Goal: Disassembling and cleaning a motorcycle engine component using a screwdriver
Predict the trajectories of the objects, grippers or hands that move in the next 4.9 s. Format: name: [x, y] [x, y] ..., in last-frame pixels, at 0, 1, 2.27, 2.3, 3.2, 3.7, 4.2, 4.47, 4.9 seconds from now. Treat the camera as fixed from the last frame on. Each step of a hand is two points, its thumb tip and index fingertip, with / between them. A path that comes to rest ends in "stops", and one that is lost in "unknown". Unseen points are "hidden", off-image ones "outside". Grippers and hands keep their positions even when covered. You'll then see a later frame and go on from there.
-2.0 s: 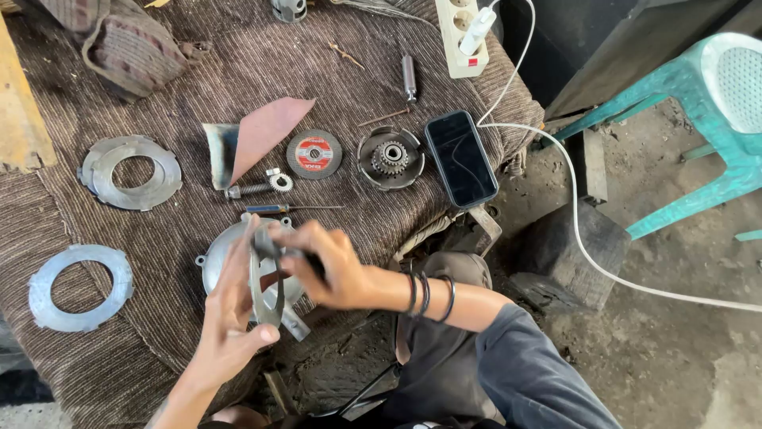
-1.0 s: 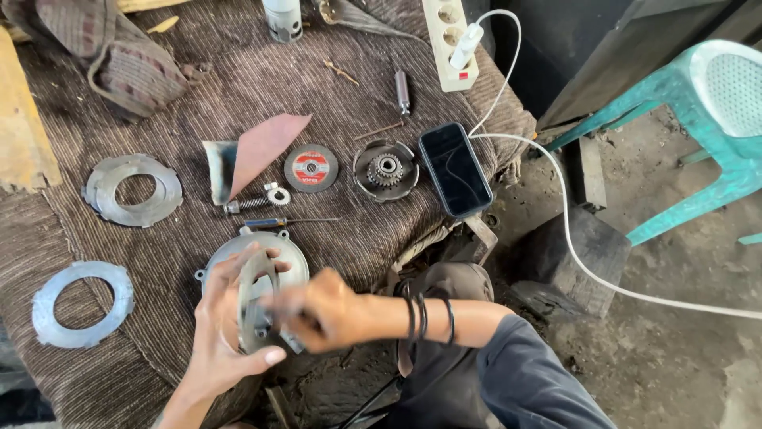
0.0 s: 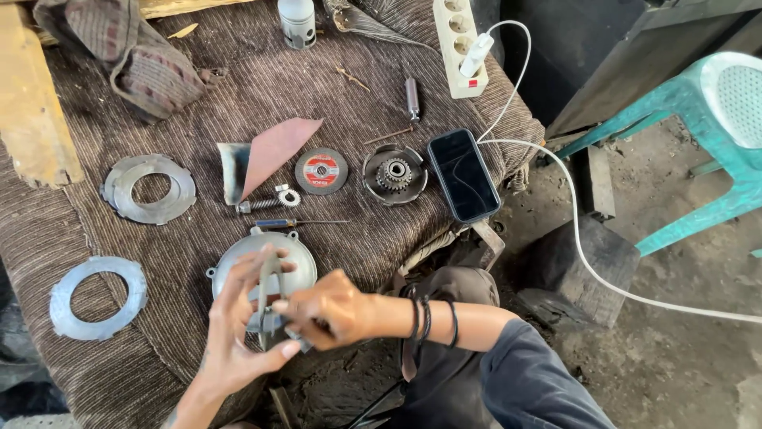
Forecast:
silver clutch plate ring: [270, 300] [147, 337] [228, 356] [224, 360] [233, 353] [247, 334] [241, 325] [235, 321] [240, 316]
blue-handled wire brush: [286, 318] [300, 166] [289, 194] stops
flathead screwdriver: [298, 223] [298, 223] [327, 287] [337, 293] [301, 347] [299, 287] [326, 310] [302, 305] [297, 305]
left hand: [297, 341]/[269, 247] [127, 391]/[135, 254] [161, 353]/[260, 291] [156, 355]/[258, 288] [180, 341]/[270, 285] [200, 332]/[266, 291] [189, 311]/[272, 275] [182, 308]/[258, 277] [190, 302]/[257, 275]
right hand: [292, 315]/[278, 304] [298, 181]/[291, 152] [312, 299]/[338, 279] [318, 312]/[351, 289] [298, 369]/[285, 351] [284, 328]/[279, 289] [314, 338]/[310, 305] [343, 282]/[344, 240] [403, 210]/[440, 222]

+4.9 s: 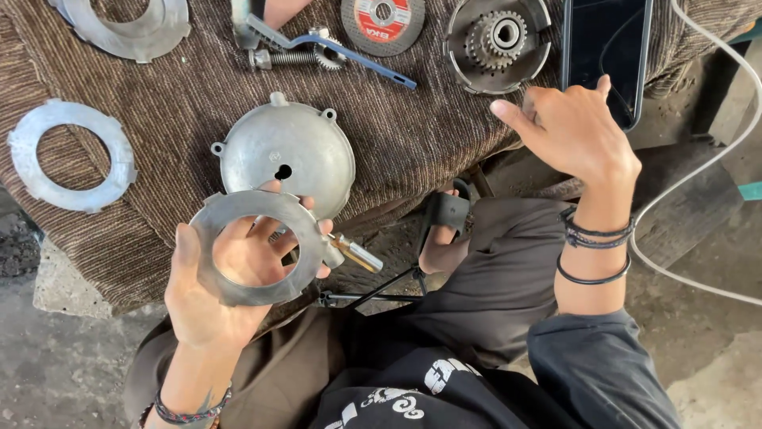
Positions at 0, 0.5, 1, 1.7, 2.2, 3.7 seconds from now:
silver clutch plate ring: [256, 248] [256, 256] [260, 253] [271, 256] [274, 248] [304, 264]
flathead screwdriver: [333, 240] [335, 250] [338, 247] [337, 245] [347, 215] [346, 199]
left hand: [181, 231]/[281, 185] [182, 239]/[283, 198] [191, 236]/[287, 197] [200, 231]/[303, 197] [198, 241]/[303, 193] [267, 257]/[322, 206]
right hand: [496, 107]/[538, 134] [622, 38]/[671, 18] [590, 116]/[661, 25] [331, 220]/[301, 196] [342, 232]/[316, 186] [352, 204]/[343, 187]

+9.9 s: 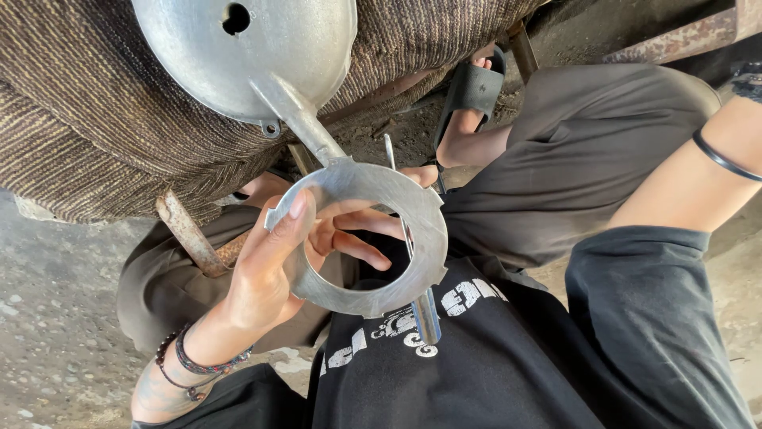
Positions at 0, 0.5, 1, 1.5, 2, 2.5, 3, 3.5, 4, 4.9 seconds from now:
silver clutch plate ring: [358, 238] [318, 222] [273, 207] [220, 211] [192, 244] [198, 256] [206, 241] [216, 235] [228, 214] [197, 160]
flathead screwdriver: [410, 247] [374, 231] [359, 220] [272, 164] [286, 205] [294, 225] [299, 210] [305, 207] [318, 179] [257, 155]
left hand: [303, 209]/[357, 219] [252, 184]/[341, 183] [186, 191]/[280, 147] [99, 239]/[204, 110] [76, 248]/[174, 186] [77, 256]/[185, 184] [89, 234]/[191, 171] [99, 233]/[206, 158] [109, 218]/[214, 147] [37, 173]/[204, 28]

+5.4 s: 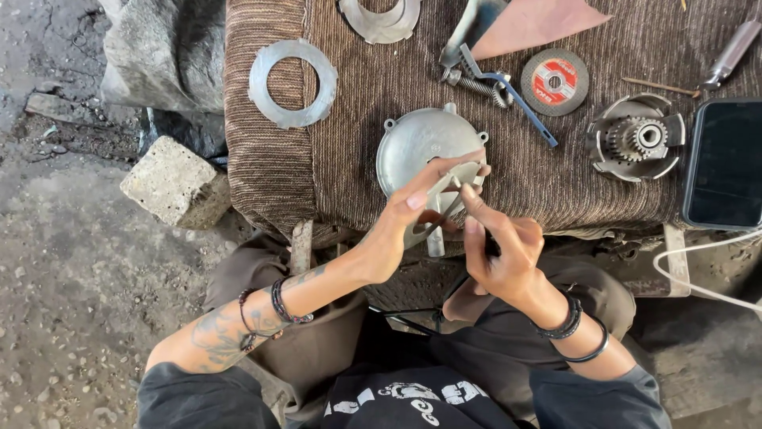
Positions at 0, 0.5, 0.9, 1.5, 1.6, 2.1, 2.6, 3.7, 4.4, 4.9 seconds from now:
silver clutch plate ring: [438, 205] [427, 187] [382, 136] [359, 144] [353, 145] [338, 153] [377, 151] [398, 163] [376, 153] [342, 155]
flathead screwdriver: [475, 216] [489, 212] [511, 164] [511, 160] [523, 162] [529, 151] [575, 146] [524, 184] [504, 169] [509, 166]
left hand: [413, 184]/[482, 161] [393, 171]/[446, 150] [351, 103]/[392, 93] [325, 109]/[361, 103] [322, 110]/[357, 111] [304, 121]/[341, 117] [342, 110]/[385, 122] [374, 119]/[398, 147] [343, 109]/[380, 125] [307, 113]/[344, 131]
right hand: [473, 218]/[463, 188] [480, 210]/[476, 181] [522, 176]/[502, 143] [535, 163]/[500, 133] [526, 166]/[525, 127] [527, 147]/[530, 122] [558, 139]/[561, 122] [512, 187]/[524, 182] [509, 181]/[521, 183] [509, 172]/[522, 182]

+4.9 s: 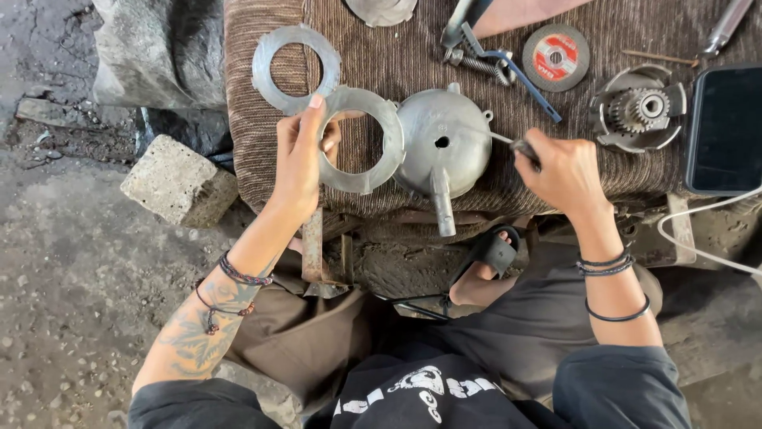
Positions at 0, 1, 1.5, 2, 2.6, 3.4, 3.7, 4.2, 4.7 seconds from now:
silver clutch plate ring: [355, 139] [428, 144] [408, 147] [401, 142] [389, 139] [394, 132] [409, 143] [421, 136] [420, 133]
blue-handled wire brush: [512, 69] [512, 69] [512, 69] [512, 69] [512, 69] [512, 69] [507, 67] [478, 160] [472, 172]
flathead screwdriver: [517, 145] [516, 161] [532, 132] [652, 88] [564, 137] [507, 118] [497, 104] stops
left hand: [320, 97]/[355, 115] [400, 108]/[423, 132] [381, 106]/[393, 149] [374, 101]/[408, 124] [357, 98]/[368, 145] [368, 97]/[381, 129] [390, 103]/[389, 145] [413, 108]/[414, 130] [407, 99]/[414, 120]
right hand: [517, 151]/[530, 160] [523, 162]/[530, 163] [527, 143]/[539, 146] [634, 91]/[646, 115] [551, 157]/[556, 152] [503, 126]/[524, 122] [508, 85]/[522, 70] [495, 161]/[484, 151] [484, 175]/[483, 165]

